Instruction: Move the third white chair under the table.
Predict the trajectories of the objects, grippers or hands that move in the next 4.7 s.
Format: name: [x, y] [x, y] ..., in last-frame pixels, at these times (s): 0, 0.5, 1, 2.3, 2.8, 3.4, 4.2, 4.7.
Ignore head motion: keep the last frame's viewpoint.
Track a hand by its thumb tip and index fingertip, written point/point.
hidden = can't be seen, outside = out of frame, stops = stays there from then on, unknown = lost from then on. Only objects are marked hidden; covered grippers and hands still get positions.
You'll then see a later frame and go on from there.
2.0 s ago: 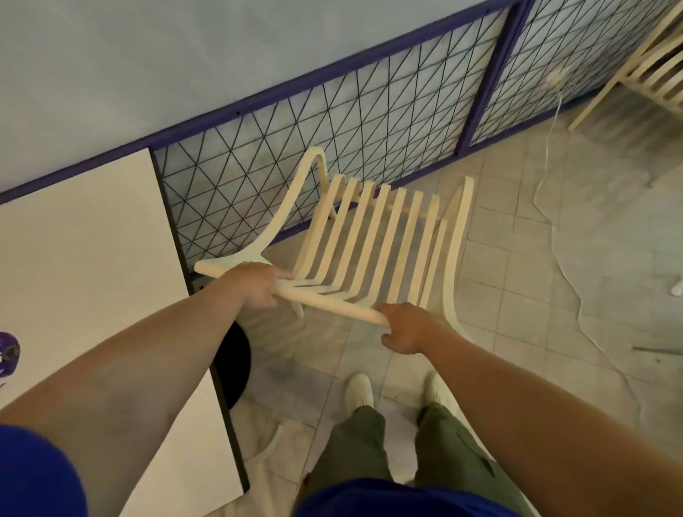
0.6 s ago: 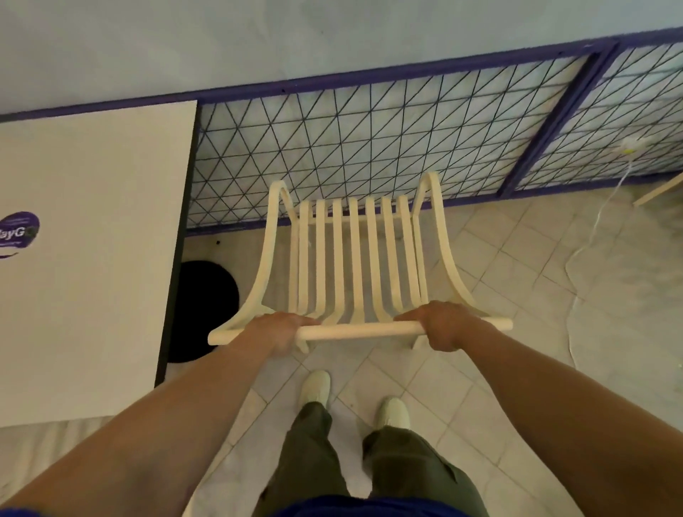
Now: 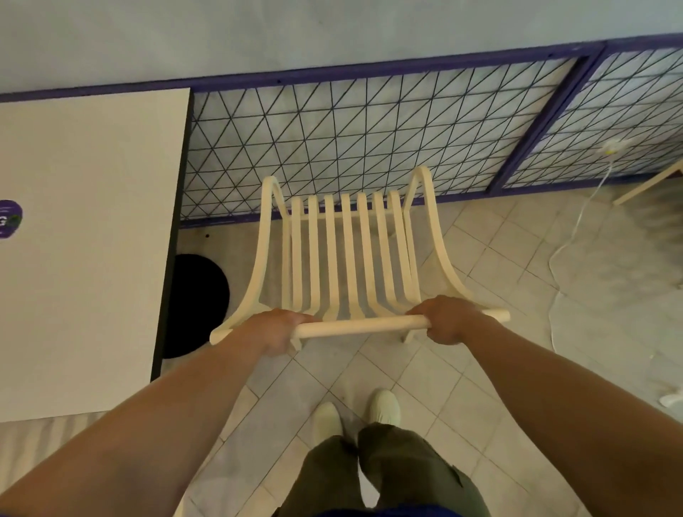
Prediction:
white slatted armchair: [352, 274] [354, 273] [359, 271] [346, 276] [371, 255] [370, 255] [365, 257] [376, 232]
left hand: [288, 339]/[322, 316] [284, 336]/[324, 314] [293, 339]/[333, 315] [339, 356]/[355, 318] [353, 352]/[368, 309] [392, 335]/[388, 294] [396, 330]/[388, 291] [409, 321]/[396, 281]
right hand: [428, 330]/[404, 311] [438, 328]/[406, 308] [444, 318]/[411, 308] [451, 283]/[414, 269] [460, 266]/[417, 270] [459, 224]/[421, 242] [451, 222]/[415, 234] [450, 207]/[417, 230]

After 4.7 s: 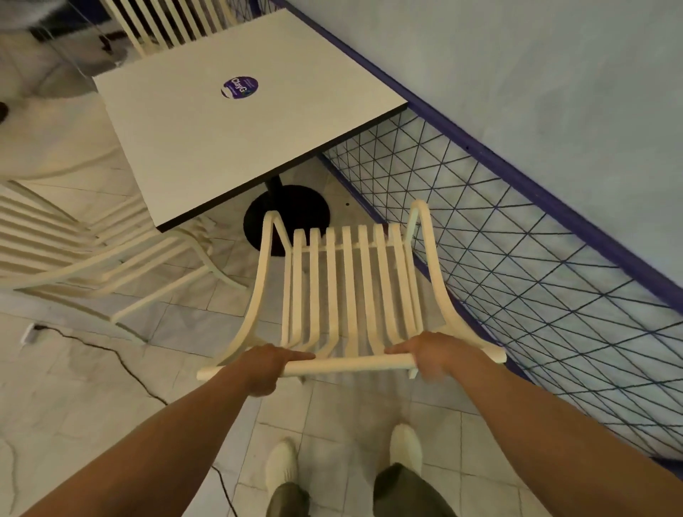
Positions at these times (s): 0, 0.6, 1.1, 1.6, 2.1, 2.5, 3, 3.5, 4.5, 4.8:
white slatted armchair: [350, 305] [358, 305] [353, 300] [365, 294] [371, 292] [365, 290] [375, 285] [397, 271] [410, 259] [409, 251]
left hand: [277, 379]/[315, 350] [306, 382]/[338, 351] [315, 385]/[341, 349] [339, 387]/[360, 347] [342, 386]/[361, 345] [336, 388]/[359, 344] [353, 382]/[370, 338] [393, 361]/[403, 317] [410, 342]/[417, 302] [406, 337]/[414, 298]
right hand: [428, 369]/[385, 347] [452, 355]/[408, 336] [455, 339]/[408, 329] [466, 322]/[423, 316] [467, 323]/[429, 314] [470, 318]/[429, 314] [479, 304]/[436, 302] [506, 277]/[459, 279] [516, 259]/[471, 265] [513, 257]/[470, 261]

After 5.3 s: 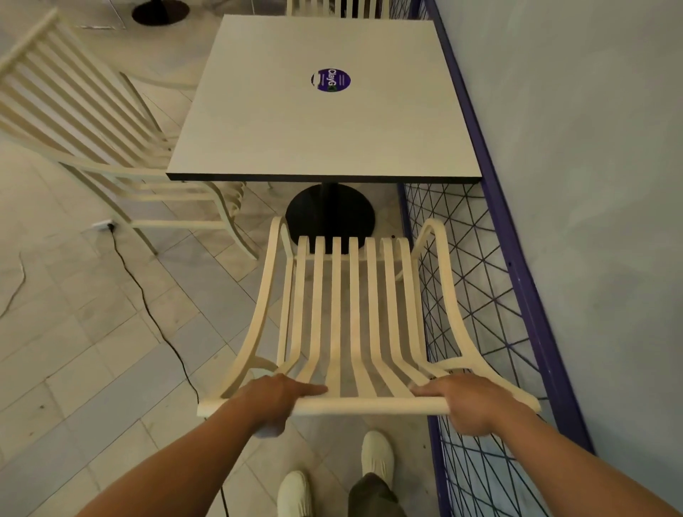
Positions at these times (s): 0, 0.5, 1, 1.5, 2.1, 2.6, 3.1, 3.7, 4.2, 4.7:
white slatted armchair: [355, 328] [360, 292] [361, 271] [362, 270] [363, 272] [363, 285] [361, 300] [361, 303] [361, 288] [362, 292]
left hand: [283, 418]/[326, 380] [297, 361]/[337, 331] [305, 333]/[338, 306] [314, 337]/[341, 305] [304, 332]/[339, 307] [306, 350]/[341, 325] [303, 371]/[342, 343] [304, 378]/[341, 348] [303, 356]/[338, 328] [305, 359]/[339, 333]
right hand: [453, 414]/[406, 382] [454, 353]/[412, 329] [452, 324]/[419, 311] [452, 327]/[426, 309] [458, 327]/[424, 308] [461, 347]/[428, 328] [461, 365]/[426, 340] [457, 374]/[423, 351] [454, 350]/[420, 327] [455, 359]/[422, 336]

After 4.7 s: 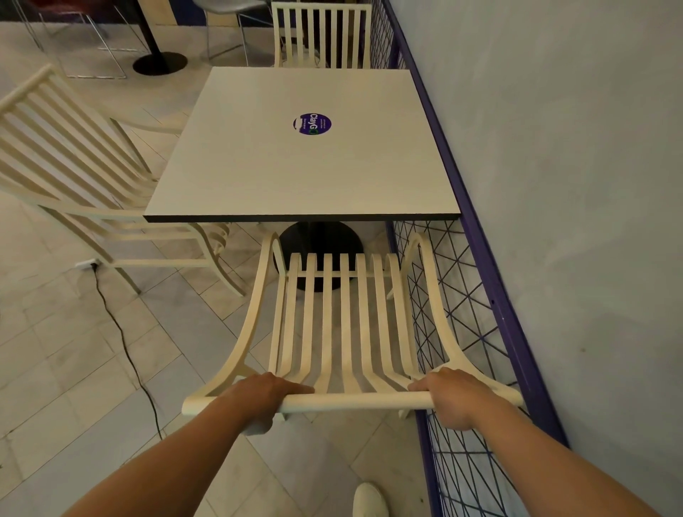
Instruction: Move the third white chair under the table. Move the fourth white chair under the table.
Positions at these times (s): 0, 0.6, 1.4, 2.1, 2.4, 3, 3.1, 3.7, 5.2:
white slatted armchair: [345, 333] [346, 337] [347, 316] [343, 316] [276, 313] stops
left hand: [277, 414]/[314, 382] [271, 425]/[312, 392] [279, 395]/[317, 364] [289, 400]/[303, 355] [222, 407]/[232, 364] [3, 301]/[32, 264] outside/[22, 248] [8, 144]/[32, 131] outside
right hand: [439, 409]/[404, 383] [440, 419]/[404, 394] [445, 385]/[408, 367] [400, 392]/[386, 357] [285, 363]/[290, 335] [77, 269]/[107, 249] [60, 255]/[95, 240] [52, 148]/[85, 144] outside/[5, 106]

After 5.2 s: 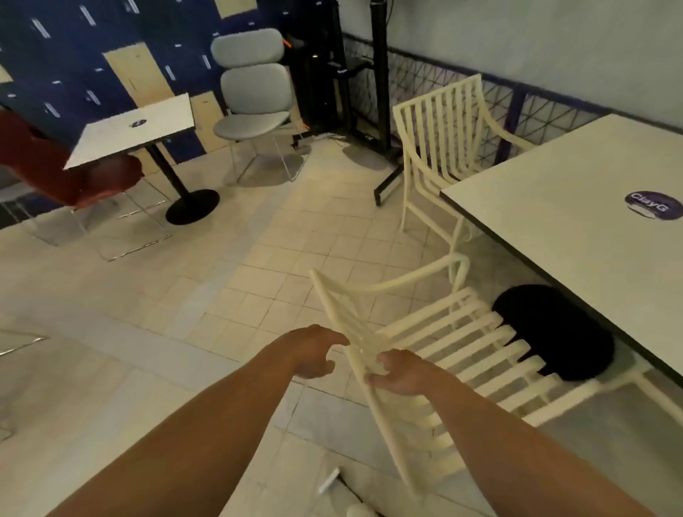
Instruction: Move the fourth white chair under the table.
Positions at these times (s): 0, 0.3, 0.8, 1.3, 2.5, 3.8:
white slatted armchair: [438, 368] [438, 368] [428, 365] [441, 352] [461, 333] [472, 332]
left hand: [334, 360]/[349, 333] [343, 341]/[361, 324] [330, 328]/[359, 343] [350, 311]/[378, 332] [386, 291]/[411, 307] [393, 289]/[419, 305]
right hand: [362, 377]/[379, 357] [361, 372]/[384, 375] [363, 406]/[387, 386] [397, 398]/[398, 362] [434, 370]/[437, 341] [444, 364]/[446, 332]

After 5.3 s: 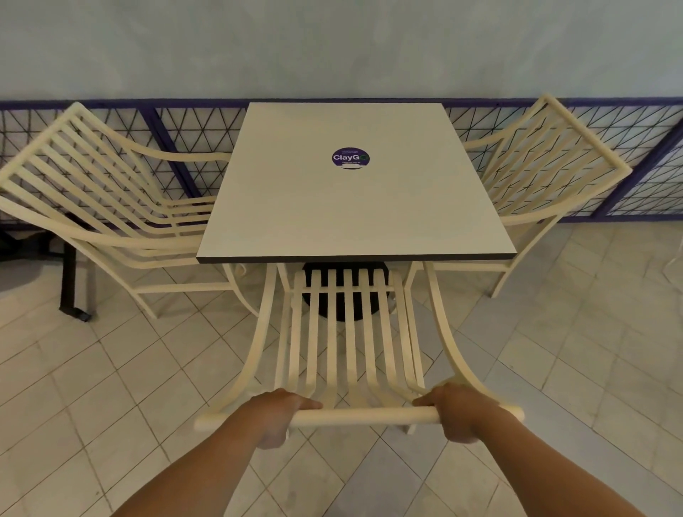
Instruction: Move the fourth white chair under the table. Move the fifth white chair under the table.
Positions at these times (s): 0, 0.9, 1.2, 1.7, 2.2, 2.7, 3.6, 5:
white slatted armchair: [350, 343] [351, 347] [351, 350] [354, 349] [356, 358] [344, 297] stops
left hand: [279, 423]/[328, 399] [283, 416]/[326, 394] [278, 416]/[324, 395] [284, 416]/[328, 392] [297, 446]/[314, 387] outside/[232, 451] outside outside
right hand: [446, 427]/[411, 408] [451, 421]/[413, 398] [450, 418]/[413, 398] [455, 417]/[420, 395] [435, 430]/[417, 384] [323, 483]/[313, 423] outside outside

